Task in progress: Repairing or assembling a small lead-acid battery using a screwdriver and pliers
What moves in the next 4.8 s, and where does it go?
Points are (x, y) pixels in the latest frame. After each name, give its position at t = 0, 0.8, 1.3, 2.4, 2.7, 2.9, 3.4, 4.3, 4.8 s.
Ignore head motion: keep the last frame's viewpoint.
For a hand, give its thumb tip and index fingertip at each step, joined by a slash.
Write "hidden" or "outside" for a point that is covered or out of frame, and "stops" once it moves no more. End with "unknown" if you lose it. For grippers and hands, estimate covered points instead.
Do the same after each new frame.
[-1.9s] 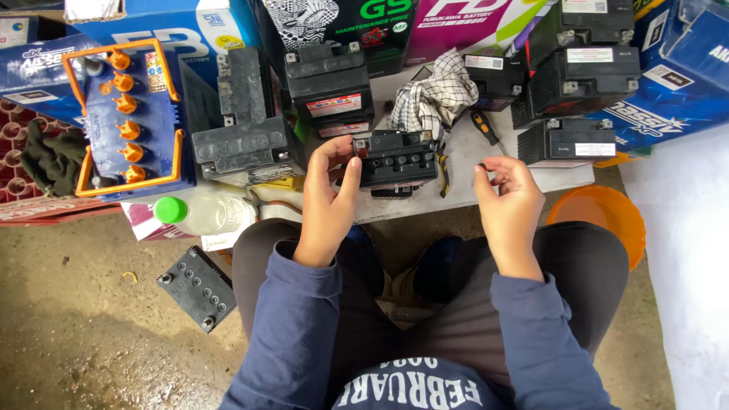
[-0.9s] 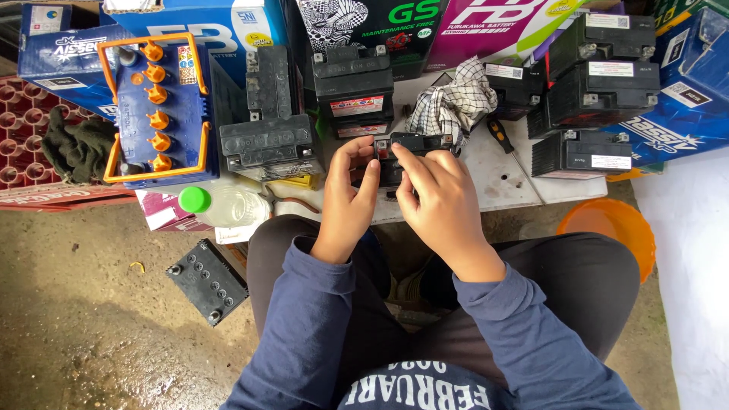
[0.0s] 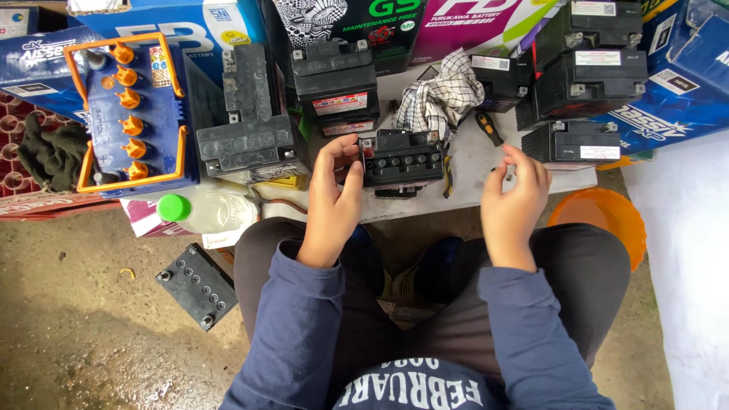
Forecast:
small black battery: (402, 159) (403, 159) (393, 150) stops
red-labelled battery cover strip: hidden hidden hidden hidden hidden hidden hidden (340, 173) (385, 209)
tiny black rubber cap: (494, 172) (498, 171) (381, 165) hidden hidden hidden hidden hidden hidden
left hand: (356, 163)/(353, 138) (352, 180)/(352, 137) (380, 194)/(360, 126) (384, 192)/(362, 130) (381, 189)/(361, 130) (371, 195)/(354, 124) (361, 191)/(348, 161) (327, 201)/(318, 168) (346, 225)/(354, 173)
right hand: (506, 168)/(504, 152) (494, 172)/(496, 164) (389, 171)/(384, 162) (389, 181)/(366, 161) (393, 184)/(366, 164) (393, 184)/(366, 164) (397, 185)/(371, 168) (449, 195)/(469, 161) (415, 208)/(422, 167)

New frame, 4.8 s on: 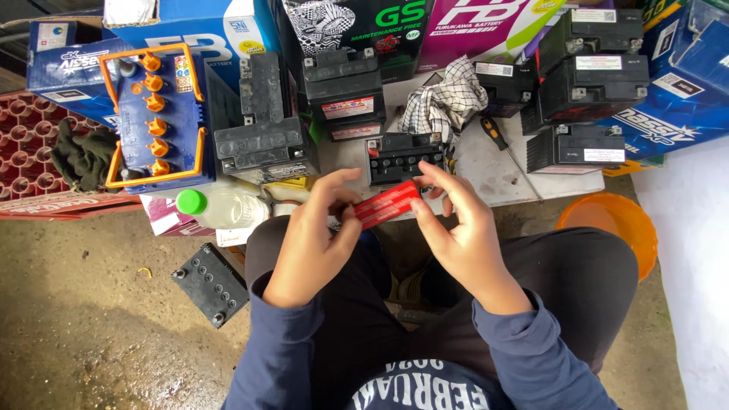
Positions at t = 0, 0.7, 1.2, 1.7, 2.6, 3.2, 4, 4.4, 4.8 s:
red-labelled battery cover strip: (387, 204) (408, 161) (405, 157) (405, 157) (404, 161) (404, 161) (405, 162) (400, 166) (408, 159)
left hand: (349, 219)/(357, 170) (374, 180)/(365, 131) (377, 179)/(368, 129) (375, 169)/(369, 127) (381, 152)/(377, 128) (384, 149)/(376, 137) (394, 155)/(379, 143) (384, 153)/(371, 133) (364, 127)/(355, 112)
right hand: (416, 203)/(422, 164) (434, 156)/(434, 134) (424, 168)/(434, 127) (423, 169)/(435, 129) (433, 146)/(433, 123) (422, 143)/(430, 125) (419, 155)/(433, 128) (401, 196)/(441, 124) (402, 188)/(436, 141)

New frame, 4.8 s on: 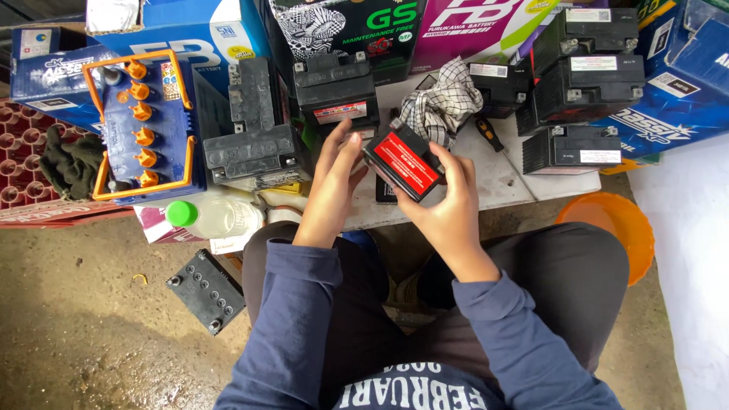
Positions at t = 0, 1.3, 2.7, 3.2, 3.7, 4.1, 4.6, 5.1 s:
small black battery: (403, 159) (407, 161) (412, 141) (404, 162) (405, 160) (398, 157) (375, 148) (402, 198)
red-labelled battery cover strip: (404, 163) (397, 159) (401, 142) (396, 162) (397, 160) (387, 155) (365, 141) (393, 193)
checkered cloth: (440, 102) (440, 102) (387, 181) (459, 70) (467, 88) stops
left hand: (359, 132)/(350, 116) (405, 163)/(369, 117) (429, 203)/(375, 146) (428, 205)/(373, 149) (421, 189)/(379, 143) (409, 196)/(367, 125) (374, 184)/(352, 115) (405, 229)/(387, 171)
right hand: (399, 192)/(432, 144) (456, 144)/(483, 78) (401, 199)/(395, 171) (462, 85)/(477, 55) (423, 177)/(411, 163) (404, 194)/(408, 162) (372, 220)/(383, 164) (428, 189)/(440, 172)

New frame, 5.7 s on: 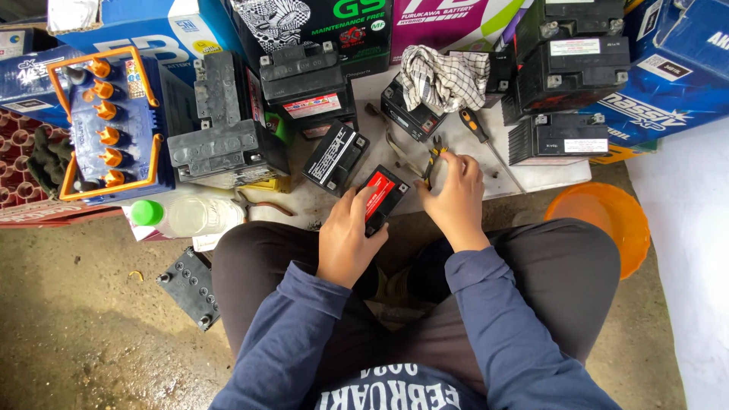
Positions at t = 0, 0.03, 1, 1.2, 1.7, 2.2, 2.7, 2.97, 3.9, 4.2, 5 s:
small black battery: (383, 198) (383, 197) (382, 185) (381, 182) (368, 190) (367, 191) (343, 195) stops
red-labelled battery cover strip: (377, 192) (377, 192) (373, 180) (374, 178) (365, 185) (363, 187) (343, 193) stops
yellow and black pliers: (434, 158) (434, 158) (459, 140) (460, 146) (464, 161) stops
left hand: (383, 225)/(372, 185) (383, 225)/(372, 185) (372, 217)/(377, 179) (389, 219)/(377, 178) (353, 174)/(325, 125) (345, 178)/(335, 123) (442, 213)/(448, 162) (483, 223)/(497, 167) (518, 156)/(551, 130) (513, 153)/(546, 129) (547, 159)/(564, 100)
right hand: (423, 186)/(444, 156) (424, 185)/(444, 156) (442, 162)/(447, 149) (444, 171)/(443, 143) (382, 214)/(386, 148) (382, 217)/(391, 151) (580, 167)/(609, 146) (598, 174)/(627, 127) (599, 164)/(611, 111) (595, 164)/(608, 106) (585, 180)/(607, 126)

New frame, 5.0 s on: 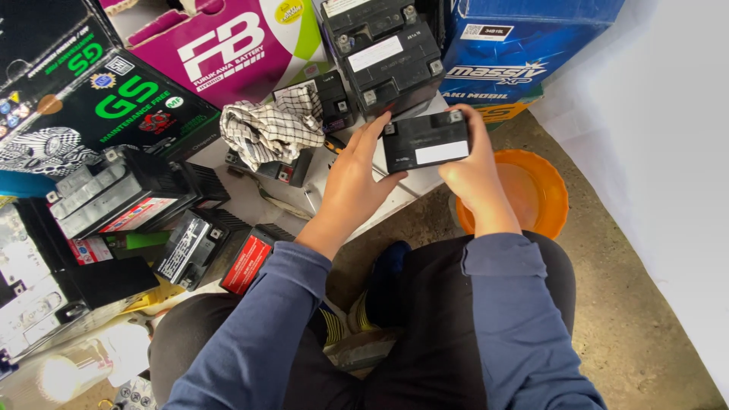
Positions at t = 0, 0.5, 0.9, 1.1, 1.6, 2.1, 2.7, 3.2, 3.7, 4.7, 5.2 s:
black battery with white sticker: (426, 140) (361, 202) (255, 272) (243, 276) (240, 286) (233, 286) (229, 293) (238, 284) (230, 286) stops
screwdriver with black and orange handle: (336, 146) (336, 146) (336, 146) (336, 146) (336, 146) (336, 163) (334, 158) outside outside outside outside
left hand: (403, 174)/(387, 114) (342, 254)/(291, 176) (243, 328)/(161, 276) (231, 331)/(158, 285) (233, 338)/(162, 289) (243, 335)/(172, 272) (231, 343)/(152, 285) (237, 333)/(180, 285) (231, 333)/(172, 292) (227, 336)/(176, 293) (224, 336)/(176, 292)
right hand: (454, 175)/(449, 117) (376, 219)/(369, 168) (293, 287)/(254, 236) (281, 291)/(242, 243) (279, 297)/(232, 246) (328, 186)/(339, 155) (338, 177)/(329, 138) outside outside outside outside

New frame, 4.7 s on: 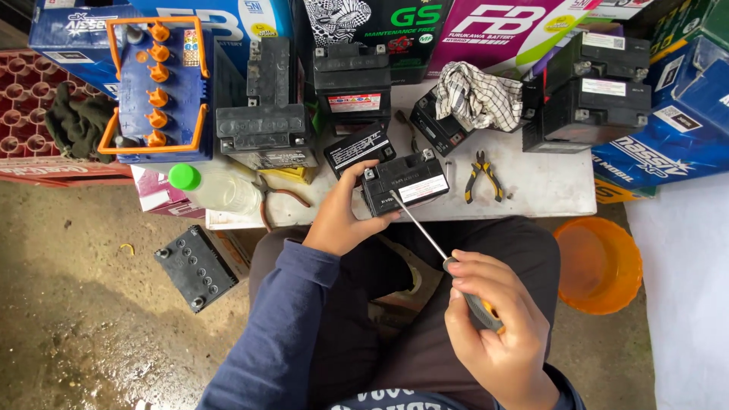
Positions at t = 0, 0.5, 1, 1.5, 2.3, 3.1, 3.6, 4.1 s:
screwdriver with black and orange handle: (449, 262) (446, 261) (448, 260) (442, 259) (442, 253) (445, 249) (438, 260) (442, 248)
right hand: (460, 285)/(459, 285) (454, 288)/(452, 287) (458, 293)/(453, 288) (456, 301)/(446, 264) (461, 294)/(447, 257) (470, 294)/(448, 256) (447, 296)/(440, 262) (469, 294)/(447, 253)

